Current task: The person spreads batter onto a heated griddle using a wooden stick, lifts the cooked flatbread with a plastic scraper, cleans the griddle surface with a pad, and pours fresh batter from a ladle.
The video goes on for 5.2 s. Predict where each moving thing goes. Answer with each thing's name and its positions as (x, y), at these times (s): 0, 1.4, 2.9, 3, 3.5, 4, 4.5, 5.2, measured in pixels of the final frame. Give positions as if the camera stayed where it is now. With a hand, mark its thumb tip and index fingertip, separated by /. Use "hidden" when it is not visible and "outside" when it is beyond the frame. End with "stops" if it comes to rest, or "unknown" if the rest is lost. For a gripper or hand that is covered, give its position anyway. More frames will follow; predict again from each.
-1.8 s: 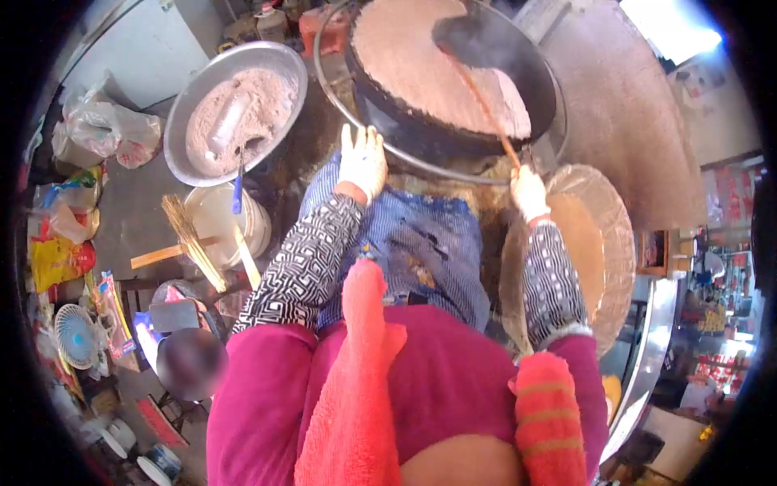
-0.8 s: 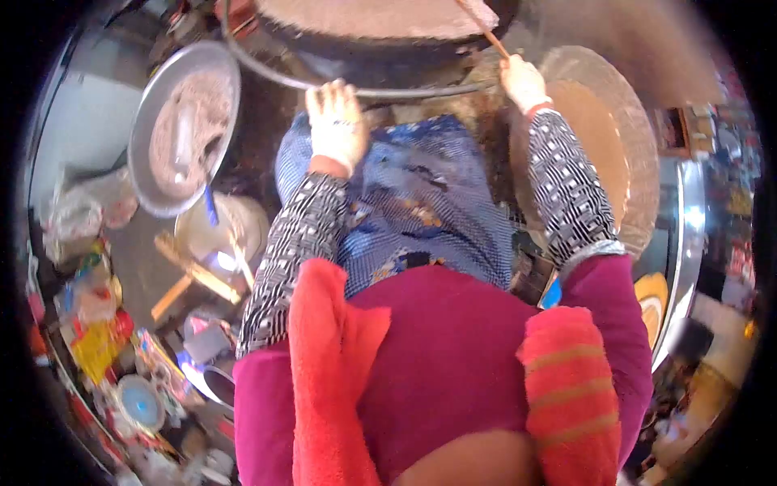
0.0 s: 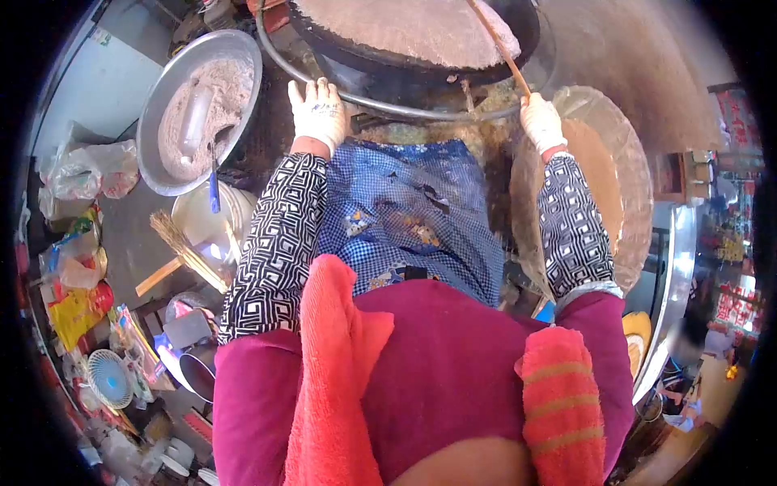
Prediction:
long wooden spreading stick: (498, 44) (502, 52) (467, 47) (510, 58) (507, 52) (494, 56) (485, 37) (489, 67)
round rotating griddle with metal ring: (407, 27) (408, 3) outside outside outside (403, 1) (422, 5) (442, 7)
left hand: (342, 111)/(327, 84) (356, 116)/(345, 90) (367, 126)/(353, 93) (363, 123)/(347, 91) (326, 101)/(312, 78) (405, 135)/(393, 100) (378, 129)/(367, 94) (336, 112)/(321, 82)
right hand: (522, 99)/(530, 103) (531, 115)/(539, 119) (521, 112)/(525, 116) (532, 113)/(536, 119) (529, 104)/(536, 107) (517, 107)/(526, 114) (522, 108)/(528, 111) (511, 107)/(518, 111)

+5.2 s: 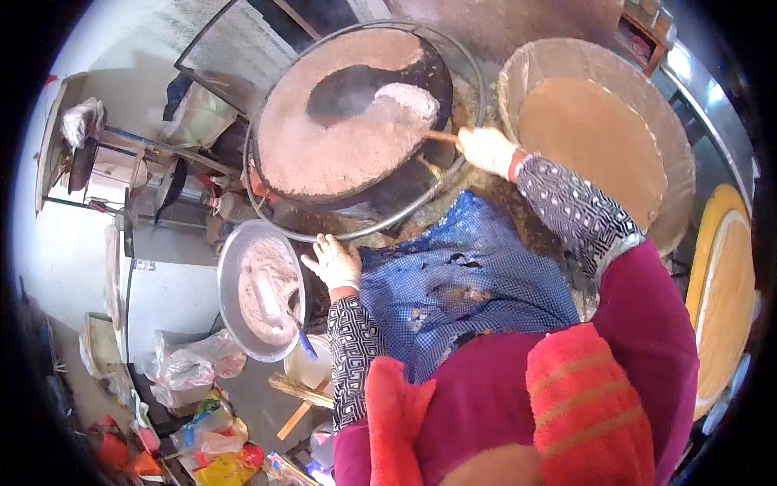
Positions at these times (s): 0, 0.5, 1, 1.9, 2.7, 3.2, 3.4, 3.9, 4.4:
long wooden spreading stick: (419, 131) (415, 109) (385, 146) (385, 126) (406, 148) (360, 149) (373, 122) (379, 147) (390, 150)
round rotating griddle with metal ring: (354, 117) (347, 119) (344, 120) (339, 126) (340, 129) (328, 133) (320, 140) (332, 135) (349, 131)
left hand: (350, 247)/(325, 234) (396, 241)/(370, 222) (365, 247)/(340, 231) (400, 239)/(377, 219) (392, 240)/(371, 223) (358, 248)/(341, 232) (372, 248)/(348, 231) (359, 252)/(339, 235) (341, 251)/(321, 238)
right hand: (460, 145)/(469, 141) (460, 129)/(467, 130) (460, 155)/(467, 151) (454, 149)/(463, 146) (489, 162)/(494, 156) (435, 155)/(445, 150) (443, 136)/(454, 131) (460, 148)/(469, 141) (459, 147)/(468, 144)

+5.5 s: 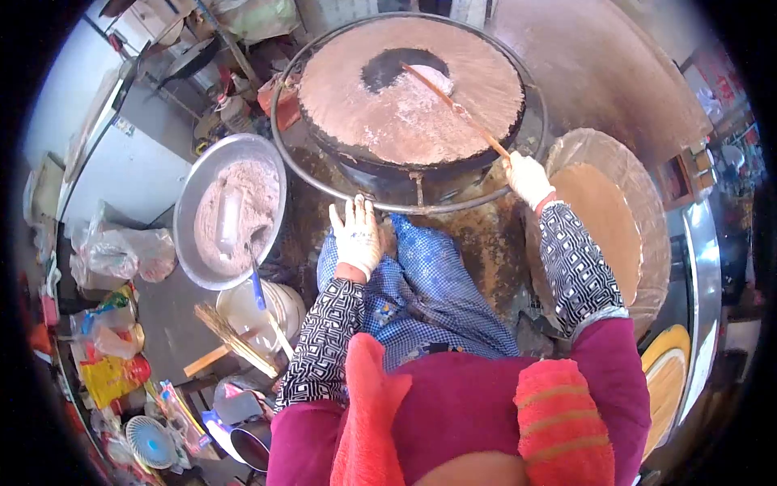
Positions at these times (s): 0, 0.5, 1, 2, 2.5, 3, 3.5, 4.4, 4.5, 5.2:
long wooden spreading stick: (459, 111) (432, 122) (457, 106) (458, 122) (476, 106) (444, 115) (474, 118) (479, 109) (466, 119) (481, 112)
round rotating griddle with metal ring: (410, 95) (395, 111) (393, 108) (396, 101) (409, 91) (403, 94) (411, 91) (420, 95) (428, 94) (421, 95)
left hand: (379, 229)/(364, 201) (352, 213)/(337, 192) (311, 193)/(307, 176) (340, 207)/(334, 190) (291, 179)/(289, 161) (428, 228)/(422, 205) (386, 224)/(375, 201) (302, 184)/(299, 161) (336, 179)/(339, 162) (373, 221)/(360, 196)
right hand: (504, 161)/(512, 163) (493, 168)/(504, 170) (504, 156)/(514, 157) (509, 166)/(518, 168) (527, 160)/(534, 161) (507, 165)/(514, 165) (511, 165)/(519, 165) (519, 160)/(523, 164) (511, 165)/(518, 167) (526, 161)/(532, 162)

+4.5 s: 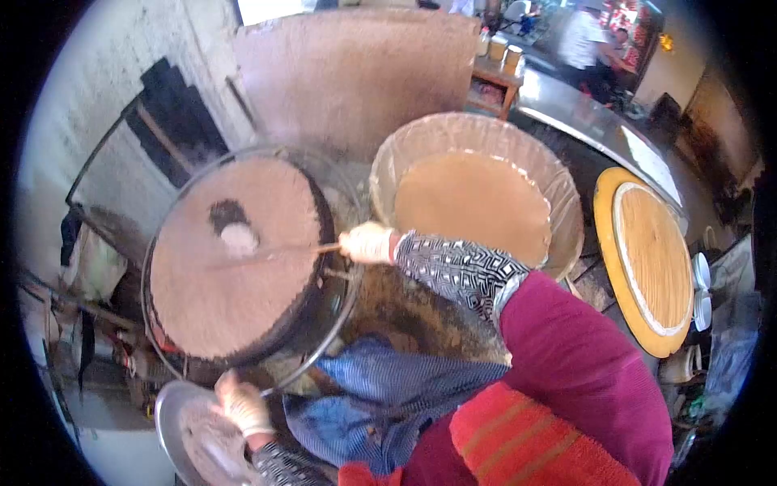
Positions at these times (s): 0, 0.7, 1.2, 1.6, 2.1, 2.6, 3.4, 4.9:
long wooden spreading stick: (282, 253) (288, 233) (281, 253) (291, 234) (285, 254) (303, 234) (304, 251) (236, 307)
metal ladle with blue handle: (267, 477) (267, 477) (267, 477) (267, 477) (267, 477) (267, 477) (267, 477) outside
left hand: (245, 385)/(234, 371) (297, 390)/(272, 382) (256, 404)/(237, 392) (311, 364)/(295, 353) (303, 367)/(298, 369) (256, 391)/(255, 392) (274, 391)/(272, 391) outside
right hand: (346, 251)/(353, 245) (354, 233)/(360, 228) (356, 250)/(359, 244) (362, 238)/(367, 234) (357, 255)/(363, 250) (380, 229)/(384, 226) (345, 294)/(336, 280) (277, 340)/(271, 328)

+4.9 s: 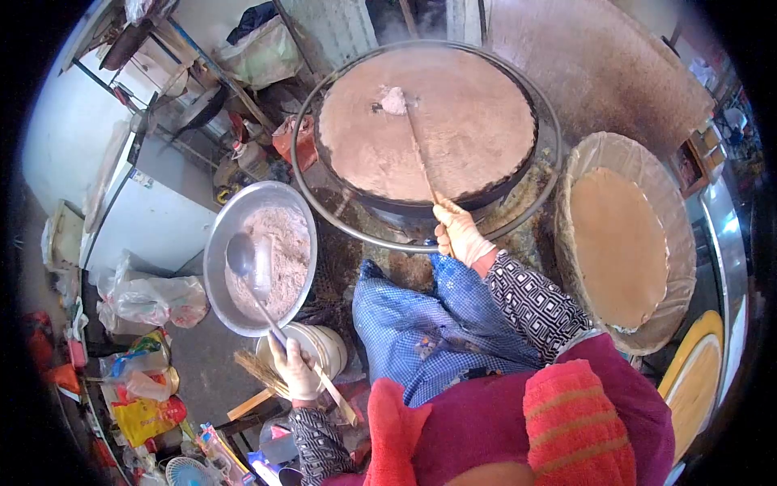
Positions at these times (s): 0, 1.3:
long wooden spreading stick: (420, 158) (512, 163)
metal ladle with blue handle: (259, 301) (383, 181)
left hand: (294, 341)/(272, 328) (384, 215)/(392, 219)
right hand: (434, 208)/(434, 196) (524, 219)/(521, 206)

